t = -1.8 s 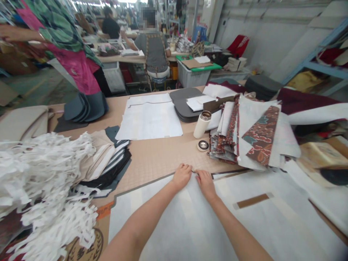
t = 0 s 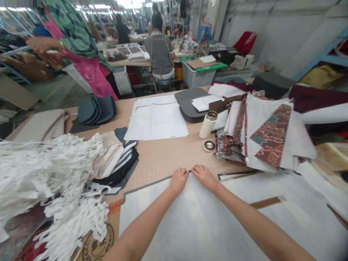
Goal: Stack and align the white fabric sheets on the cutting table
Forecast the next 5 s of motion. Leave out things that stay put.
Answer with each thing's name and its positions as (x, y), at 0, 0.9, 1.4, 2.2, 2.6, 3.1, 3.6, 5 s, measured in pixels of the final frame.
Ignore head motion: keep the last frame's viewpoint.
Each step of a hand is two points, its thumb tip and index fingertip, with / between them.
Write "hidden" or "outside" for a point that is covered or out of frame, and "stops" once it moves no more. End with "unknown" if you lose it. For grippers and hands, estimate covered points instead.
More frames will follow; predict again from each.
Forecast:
white fabric sheet with dark edging: (177, 223) (177, 228) (172, 231) (171, 231) (172, 229) (173, 225) stops
left hand: (188, 176)/(188, 174) (162, 186)/(165, 183) (149, 190)/(152, 188) (136, 194)/(139, 192) (141, 183)/(140, 180) (132, 193)/(135, 190) (131, 196)/(135, 189) (135, 186)/(138, 180)
right hand: (195, 174)/(191, 172) (192, 178)/(186, 175) (156, 189)/(153, 187) (160, 189)/(156, 188) (149, 184)/(145, 181) (142, 188)/(136, 186) (140, 187)/(133, 185) (143, 184)/(139, 182)

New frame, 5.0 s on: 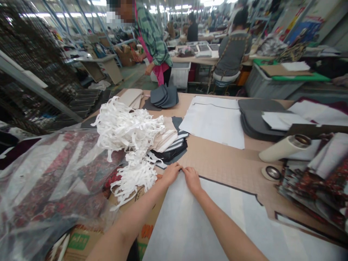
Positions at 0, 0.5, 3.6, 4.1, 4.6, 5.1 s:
white fabric sheet with dark edging: (214, 125) (214, 125) (216, 123) (219, 129) (204, 240) (204, 242)
right hand: (185, 172)/(182, 169) (196, 181)/(193, 177) (205, 141)/(203, 135) (207, 134)/(203, 134) unknown

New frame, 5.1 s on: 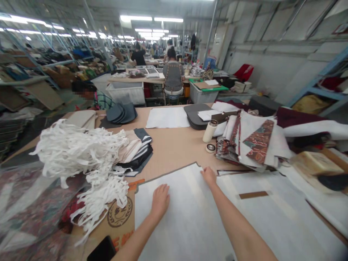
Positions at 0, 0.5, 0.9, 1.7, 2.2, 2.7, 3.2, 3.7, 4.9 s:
white fabric sheet with dark edging: (179, 216) (183, 208) (183, 204) (185, 205) (185, 204) (183, 204) (182, 205) stops
left hand: (165, 194)/(168, 186) (195, 167)/(195, 168) (196, 167)/(198, 164) (196, 167)/(198, 166) (197, 169)/(199, 167) (189, 165)/(190, 164) (187, 168)/(188, 168) (173, 176)/(174, 174) (156, 177)/(158, 176)
right hand: (202, 172)/(204, 171) (200, 167)/(197, 166) (199, 169)/(196, 167) (203, 170)/(200, 168) (203, 171)/(200, 167) (199, 164)/(197, 166) (193, 165)/(191, 166) (188, 170)/(184, 169) (176, 175)/(171, 173)

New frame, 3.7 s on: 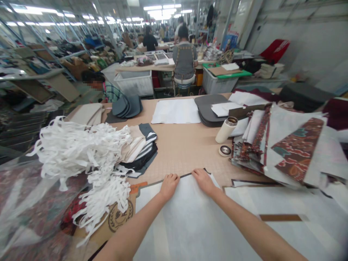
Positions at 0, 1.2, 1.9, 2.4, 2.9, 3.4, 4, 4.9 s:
white fabric sheet with dark edging: (186, 221) (185, 220) (185, 216) (185, 215) (185, 215) (186, 215) (189, 212) (189, 212)
left hand: (178, 182)/(180, 178) (159, 181)/(162, 179) (149, 183)/(149, 181) (148, 187)/(150, 182) (147, 189)/(149, 185) (148, 185)/(149, 184) (154, 174)/(156, 174) (156, 177)/(158, 175)
right hand: (195, 176)/(191, 174) (181, 180)/(176, 177) (156, 175)/(155, 177) (154, 181)/(150, 180) (155, 182)/(148, 179) (152, 176)/(152, 176) (163, 168)/(162, 169) (163, 175)/(157, 171)

